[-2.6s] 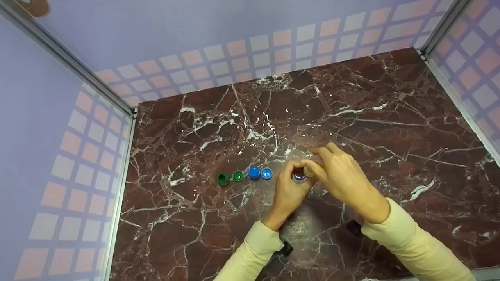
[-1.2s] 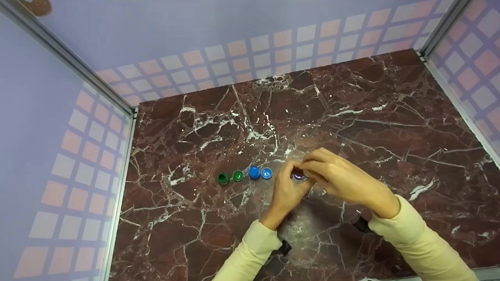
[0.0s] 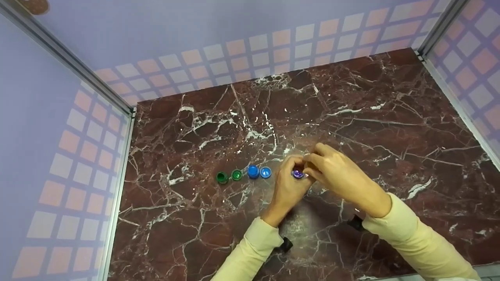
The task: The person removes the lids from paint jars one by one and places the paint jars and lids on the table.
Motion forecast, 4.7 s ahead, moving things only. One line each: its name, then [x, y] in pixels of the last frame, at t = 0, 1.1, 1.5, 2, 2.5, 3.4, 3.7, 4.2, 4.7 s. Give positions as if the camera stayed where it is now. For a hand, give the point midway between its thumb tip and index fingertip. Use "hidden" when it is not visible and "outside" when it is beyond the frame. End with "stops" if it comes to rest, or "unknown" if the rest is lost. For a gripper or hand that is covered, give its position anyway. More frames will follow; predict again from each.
yellow paint jar: hidden [327, 169] [328, 168] [326, 166] [325, 163] [343, 164] [350, 165] [356, 165] [356, 164]
yellow-stained paint jar lid: hidden [331, 166] [332, 165] [339, 162] [343, 157] [366, 159] [368, 163] stops
left hand: [308, 166] [327, 165] [328, 164] [327, 163] [325, 160] [342, 162] [349, 163] [355, 162] [353, 161]
right hand: [302, 164] [327, 167] [330, 167] [333, 160] [337, 155] [358, 159] [361, 162] stops

